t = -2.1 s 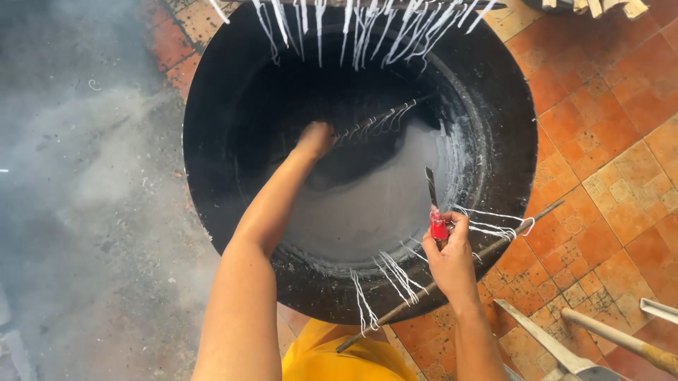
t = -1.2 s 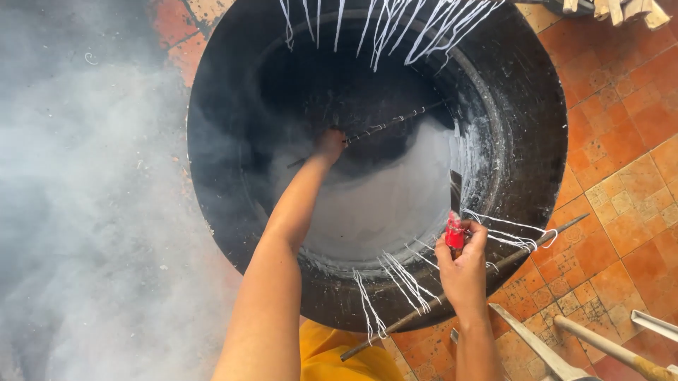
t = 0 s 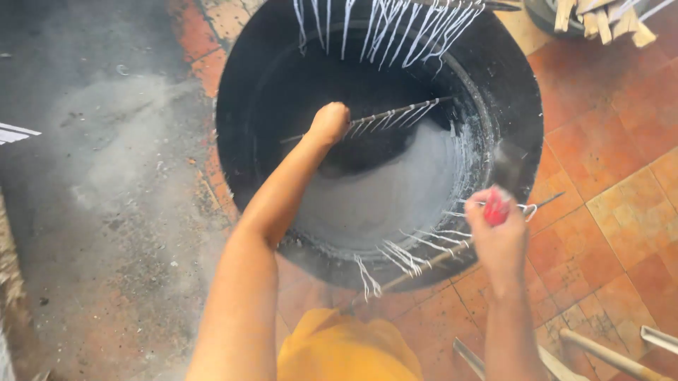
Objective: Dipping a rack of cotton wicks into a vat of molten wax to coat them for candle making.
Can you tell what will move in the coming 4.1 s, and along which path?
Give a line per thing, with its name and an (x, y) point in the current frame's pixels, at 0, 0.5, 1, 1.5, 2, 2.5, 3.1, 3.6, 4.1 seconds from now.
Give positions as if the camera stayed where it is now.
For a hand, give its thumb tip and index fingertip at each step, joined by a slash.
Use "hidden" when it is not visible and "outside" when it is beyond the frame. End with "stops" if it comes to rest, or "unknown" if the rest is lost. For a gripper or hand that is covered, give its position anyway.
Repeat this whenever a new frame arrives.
stick with hanging cotton wicks: (367, 120) (410, 131) (416, 187) (373, 177) (367, 178) (362, 187) (357, 191) (327, 176) (329, 190)
red-handled metal scraper: (499, 199) (560, 116) (480, 174) (450, 170) (426, 174) (419, 187) (430, 185) (402, 183) (441, 192)
left hand: (347, 126)/(344, 125) (366, 138)/(351, 138) (367, 195)/(361, 193) (319, 177)/(313, 161) (312, 170)/(315, 160) (329, 178)/(330, 173) (240, 174)/(248, 162) (203, 145)/(212, 135) (192, 149)/(198, 145)
right hand: (471, 203)/(476, 203) (531, 129)/(536, 110) (474, 193)/(477, 179) (444, 194)/(446, 182) (420, 197)/(424, 183) (415, 210)/(418, 198) (422, 209)/(430, 193) (378, 207)/(397, 183) (421, 204)/(421, 197)

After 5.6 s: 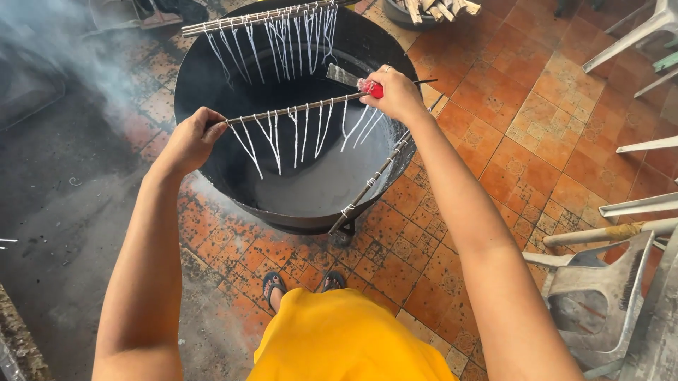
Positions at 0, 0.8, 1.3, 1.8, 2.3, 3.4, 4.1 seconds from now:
stick with hanging cotton wicks: (312, 106) (303, 116) (298, 119) (295, 111) (285, 99) (269, 73) (268, 67)
red-handled metal scraper: (362, 85) (366, 89) (352, 95) (375, 131) (348, 119) (337, 116) (333, 160)
left hand: (222, 125)/(223, 129) (212, 133)/(215, 136) (211, 133)/(214, 137) (206, 138)/(208, 134) (192, 132)/(194, 129) (169, 104)/(174, 107) (169, 101)/(173, 104)
right hand: (362, 100)/(366, 89) (362, 98)/(369, 99) (348, 106)/(357, 101) (366, 138)/(379, 137) (342, 128)/(352, 126) (337, 124)/(343, 130) (333, 159)/(342, 166)

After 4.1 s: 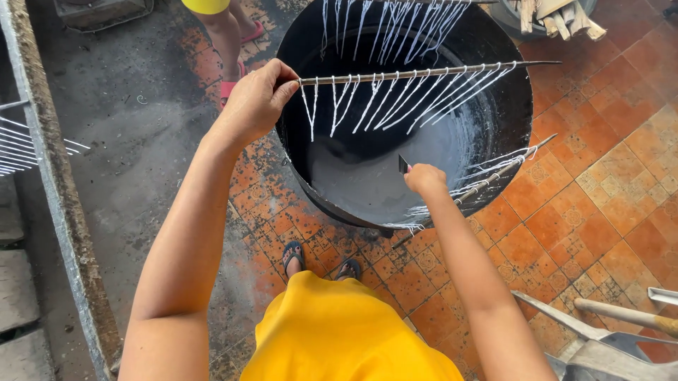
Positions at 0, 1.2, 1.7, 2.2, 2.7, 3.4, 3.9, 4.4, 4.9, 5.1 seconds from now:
stick with hanging cotton wicks: (408, 75) (425, 90) (432, 90) (444, 74) (445, 81) (443, 90) (453, 95) (456, 83) (463, 72) (471, 62)
red-handled metal scraper: (409, 169) (405, 135) (388, 138) (379, 175) (379, 141) (388, 147) (366, 165) (373, 160) (354, 162) (361, 175)
left hand: (295, 84)/(296, 86) (324, 101)/(324, 99) (326, 103)/(328, 100) (330, 90)/(331, 91) (333, 95)/(334, 96) (335, 104)/(336, 103) (344, 106)/(345, 105) (347, 96)/(346, 97) (347, 88)/(348, 89) (346, 80)/(347, 81)
right hand: (410, 170)/(416, 178) (400, 144)/(404, 150) (383, 145)/(394, 153) (377, 175)/(387, 183) (377, 150)/(387, 160) (382, 158)/(392, 167) (362, 171)/(376, 175) (371, 167)/(384, 180) (352, 167)/(365, 173) (359, 179)/(372, 186)

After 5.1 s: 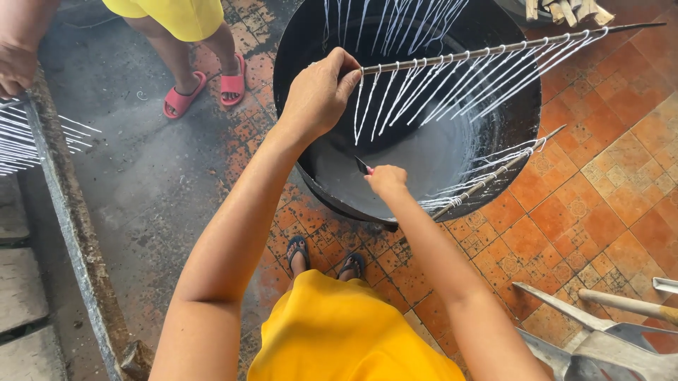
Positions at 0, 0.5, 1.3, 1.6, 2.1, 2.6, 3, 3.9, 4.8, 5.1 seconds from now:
stick with hanging cotton wicks: (485, 53) (395, 24) outside outside outside outside outside outside outside outside
red-handled metal scraper: (367, 169) (472, 158) outside outside outside outside outside (32, 92) (11, 82) (6, 82)
left hand: (355, 74)/(356, 75) (255, 58)/(253, 60) outside outside outside outside outside outside outside outside
right hand: (365, 174)/(378, 181) (453, 176)/(457, 173) outside outside outside outside outside (24, 108)/(29, 108) (8, 105)/(16, 105) (4, 105)/(11, 105)

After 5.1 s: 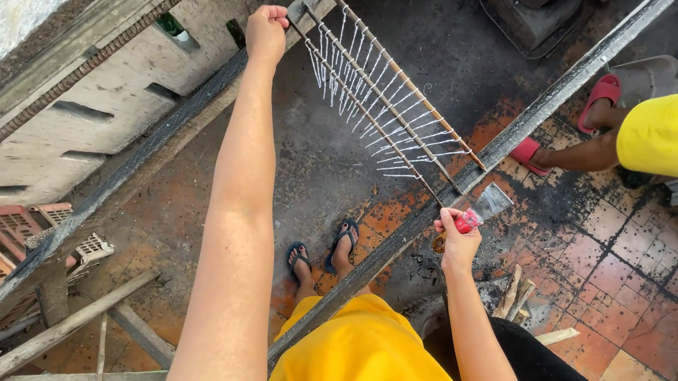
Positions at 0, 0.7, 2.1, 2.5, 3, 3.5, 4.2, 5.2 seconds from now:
stick with hanging cotton wicks: (364, 111) (345, 103) (327, 84) (328, 85) (327, 85) (316, 80) (316, 80) (338, 89)
red-handled metal scraper: (475, 215) (311, 149) (306, 126) (309, 111) (311, 123) (298, 108) (295, 119) (296, 128)
left hand: (269, 25)/(285, 15) (315, 174)/(313, 168) (309, 134)/(301, 131) (315, 117)/(306, 110) (313, 134)/(306, 134) (302, 118)/(295, 115) (299, 129)/(292, 129) (299, 142)/(292, 137)
right hand: (445, 211)/(446, 211) (355, 135)/(351, 119) (333, 81)/(320, 71) (334, 83)/(325, 76) (341, 85)/(329, 74) (326, 75)/(310, 57) (354, 78)/(335, 62) (346, 86)/(328, 72)

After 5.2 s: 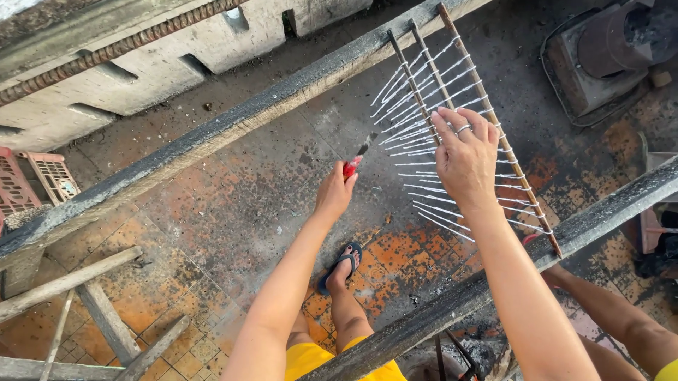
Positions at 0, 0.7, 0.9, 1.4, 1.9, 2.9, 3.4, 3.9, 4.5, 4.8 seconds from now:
stick with hanging cotton wicks: (439, 142) (443, 148) (444, 151) (449, 156) (440, 152) (433, 154) (433, 154) (433, 154) (439, 152) (440, 155)
red-handled metal scraper: (356, 161) (371, 176) (393, 164) (393, 162) (372, 170) (374, 146) (349, 171) (306, 251) (365, 334) (383, 320)
left hand: (357, 177)/(348, 169) (377, 191)/(367, 177) (395, 177)/(387, 161) (395, 179)/(387, 159) (375, 187)/(366, 170) (373, 161)/(367, 150) (344, 182)/(339, 176) (308, 272)/(299, 254) (360, 367)/(354, 333) (377, 349)/(373, 317)
right hand: (449, 141)/(432, 119) (519, 232)/(502, 217) (506, 232)/(496, 222) (449, 172)/(444, 147) (448, 162)/(440, 135) (488, 198)/(479, 170) (514, 249)/(509, 228) (528, 316)/(542, 314) (508, 297)/(514, 300) (513, 294)/(518, 298)

